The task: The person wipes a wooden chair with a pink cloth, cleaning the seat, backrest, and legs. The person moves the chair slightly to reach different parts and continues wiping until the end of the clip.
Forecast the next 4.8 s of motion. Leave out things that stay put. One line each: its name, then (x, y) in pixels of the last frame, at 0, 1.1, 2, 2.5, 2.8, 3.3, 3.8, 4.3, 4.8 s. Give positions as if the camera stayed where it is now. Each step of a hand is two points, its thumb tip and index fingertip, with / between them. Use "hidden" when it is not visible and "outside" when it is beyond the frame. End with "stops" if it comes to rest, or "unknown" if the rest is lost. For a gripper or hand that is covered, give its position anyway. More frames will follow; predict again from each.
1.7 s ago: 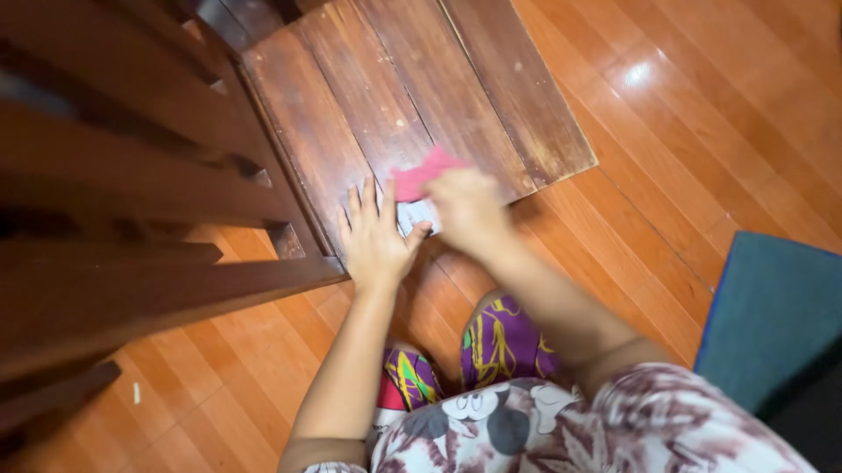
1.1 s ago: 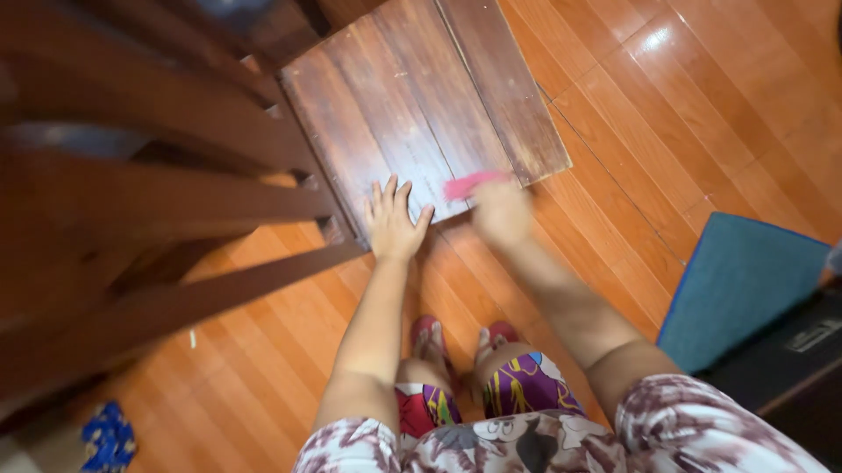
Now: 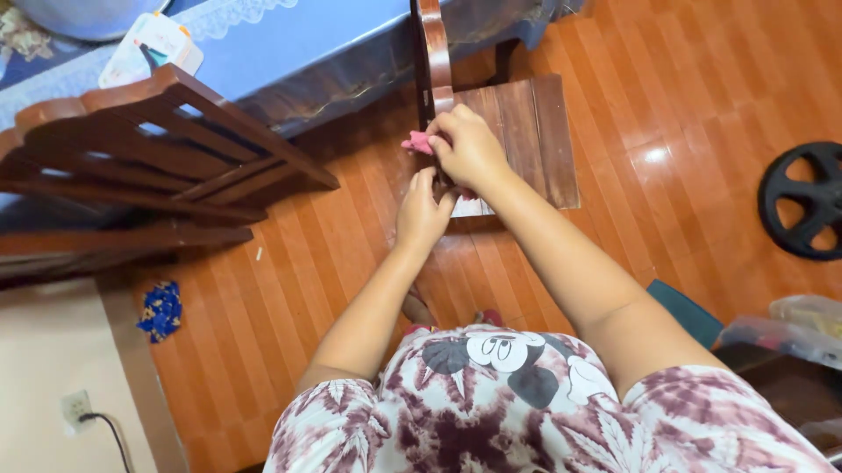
pink cloth: (420, 142) (401, 97) (439, 89) (630, 135) (654, 172) (593, 119) (613, 133) (568, 90) (666, 158)
wooden chair: (467, 138) (439, 98) (466, 91) (562, 107) (582, 124) (593, 113) stops
left hand: (454, 190)/(437, 167) (432, 174)/(419, 143) (491, 201)/(480, 176) (617, 258)/(624, 237) (596, 235)/(588, 224) (549, 145)/(550, 134) (542, 163)/(564, 126) (515, 133)/(524, 112) (521, 137)/(530, 113)
right hand: (432, 141)/(433, 136) (407, 122)/(406, 118) (456, 100)/(451, 84) (638, 158)/(642, 130) (660, 192)/(662, 174) (577, 149)/(586, 125) (581, 154)/(585, 137) (540, 117)/(565, 90) (658, 187)/(677, 161)

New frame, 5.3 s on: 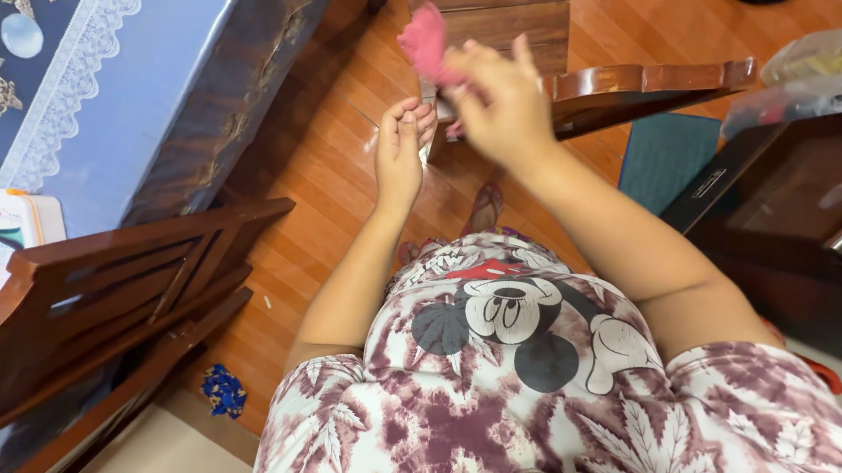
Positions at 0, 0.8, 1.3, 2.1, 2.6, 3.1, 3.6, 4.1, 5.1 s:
pink cloth: (428, 50) (439, 162) (469, 149) (449, 144) (421, 131) (516, 156) outside outside (568, 156)
left hand: (408, 116)/(415, 103) (420, 148)/(426, 139) (492, 157)/(479, 129) (458, 147)/(460, 146) (425, 146)/(431, 140) (508, 158)/(531, 156) (590, 10)/outside (588, 47)/outside (495, 146)/(465, 127)
right hand: (452, 89)/(447, 67) (485, 161)/(467, 156) (507, 182)/(499, 148) (503, 186)/(499, 143) (463, 177)/(454, 149) (519, 173)/(520, 148) outside outside (579, 153)/(565, 160)

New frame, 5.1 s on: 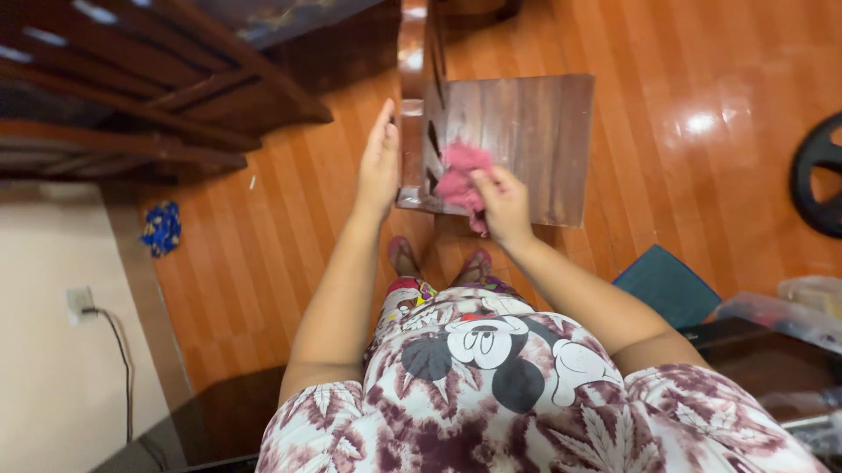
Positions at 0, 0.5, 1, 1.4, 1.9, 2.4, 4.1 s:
pink cloth: (463, 179) (426, 108) (486, 251) (413, 192) (449, 226) (472, 221) (482, 176)
left hand: (389, 129)/(388, 106) (404, 197)/(395, 162) (388, 248)/(393, 239) (389, 229)/(413, 215) (435, 228)/(455, 227) (441, 231)/(457, 230) (512, 203)/(494, 191)
right hand: (471, 180)/(462, 182) (427, 134)/(405, 129) (506, 225)/(484, 222) (433, 237)/(432, 210) (458, 242)/(448, 228) (487, 233)/(474, 224) (503, 194)/(504, 176)

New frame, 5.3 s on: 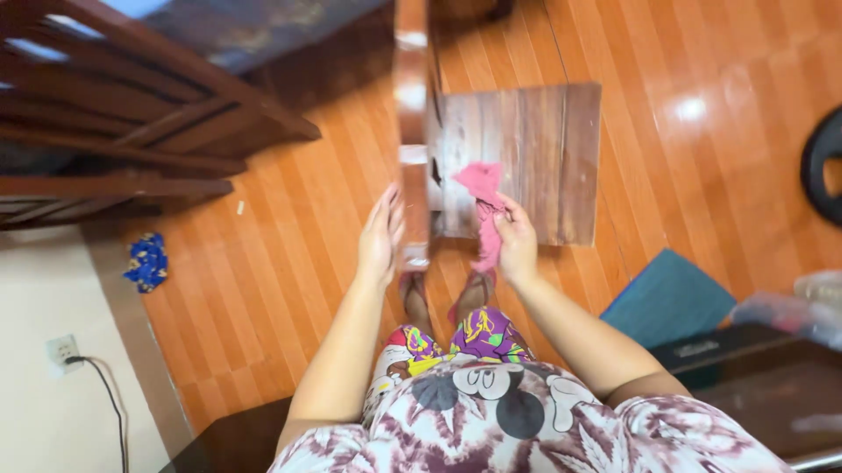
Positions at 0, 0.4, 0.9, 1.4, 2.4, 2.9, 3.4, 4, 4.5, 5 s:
pink cloth: (483, 204) (428, 43) (365, 92) (324, 187) (445, 67) (351, 72) outside outside outside outside
wooden chair: (460, 158) (460, 158) (410, 132) (339, 160) (400, 129) (324, 106) (228, 10) outside outside outside
left hand: (381, 203)/(392, 189) (368, 142)/(387, 115) (339, 159)/(387, 157) (276, 164)/(280, 133) (378, 154)/(364, 105) (265, 130)/(246, 90) (150, 6)/outside outside outside outside
right hand: (494, 221)/(490, 203) (418, 55)/(437, 27) (346, 147)/(367, 62) (347, 222)/(301, 175) (440, 123)/(432, 78) (365, 100)/(342, 54) outside outside outside outside

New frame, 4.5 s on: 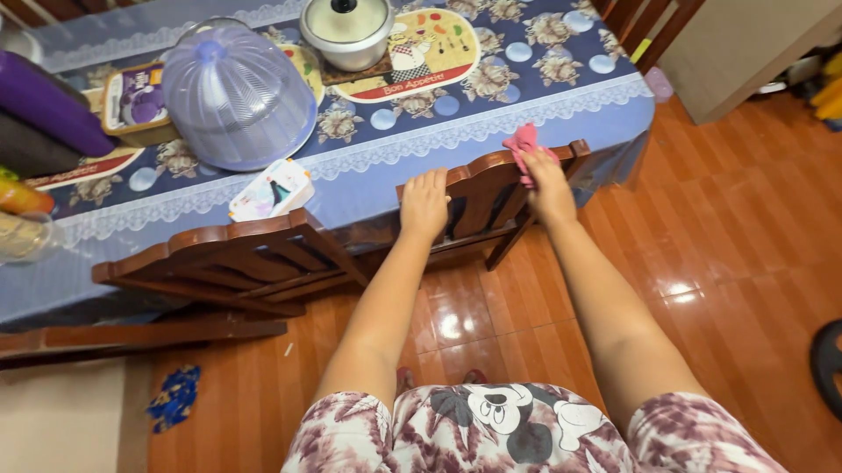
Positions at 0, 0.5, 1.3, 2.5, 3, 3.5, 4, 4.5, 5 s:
pink cloth: (525, 150) (369, 214) (311, 191) (440, 349) (515, 443) (553, 459) (544, 349) (644, 294) (454, 243)
wooden chair: (237, 269) (237, 269) (240, 249) (321, 368) (378, 385) (481, 316) (511, 252) (533, 266) (533, 266)
left hand: (452, 197)/(444, 166) (274, 260)/(267, 251) (132, 274)/(154, 268) outside/(244, 447) (249, 443)/(291, 418) (401, 256)/(418, 271) (459, 155)/(456, 152) (469, 191)/(469, 178) (451, 204)/(454, 193)
right hand: (534, 179)/(524, 151) (373, 203)/(366, 190) (291, 210)/(307, 184) (426, 354)/(434, 323) (502, 441)/(520, 407) (550, 446)/(576, 440) (529, 329)/(559, 337) (648, 296)/(646, 287) (470, 213)/(492, 215)

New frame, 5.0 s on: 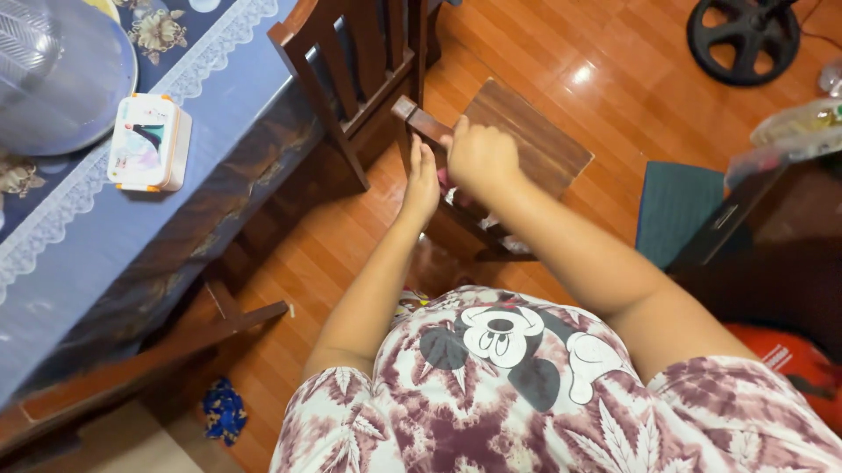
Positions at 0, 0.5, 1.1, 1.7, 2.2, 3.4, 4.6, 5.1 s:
pink cloth: (447, 181) (526, 164) (483, 182) (514, 151) (517, 130) (449, 99) (426, 108) (497, 154)
left hand: (422, 145)/(416, 133) (432, 165)/(443, 156) (494, 173)/(511, 182) (500, 114)/(497, 87) (481, 130)/(492, 108) (437, 126)/(430, 95) (404, 127)/(419, 112) (414, 118)/(418, 94)
right hand: (447, 143)/(468, 133) (476, 167)/(469, 122) (498, 210)/(508, 203) (538, 145)/(562, 110) (519, 141)/(531, 120) (454, 133)/(464, 90) (423, 120)/(449, 107) (503, 178)/(513, 138)

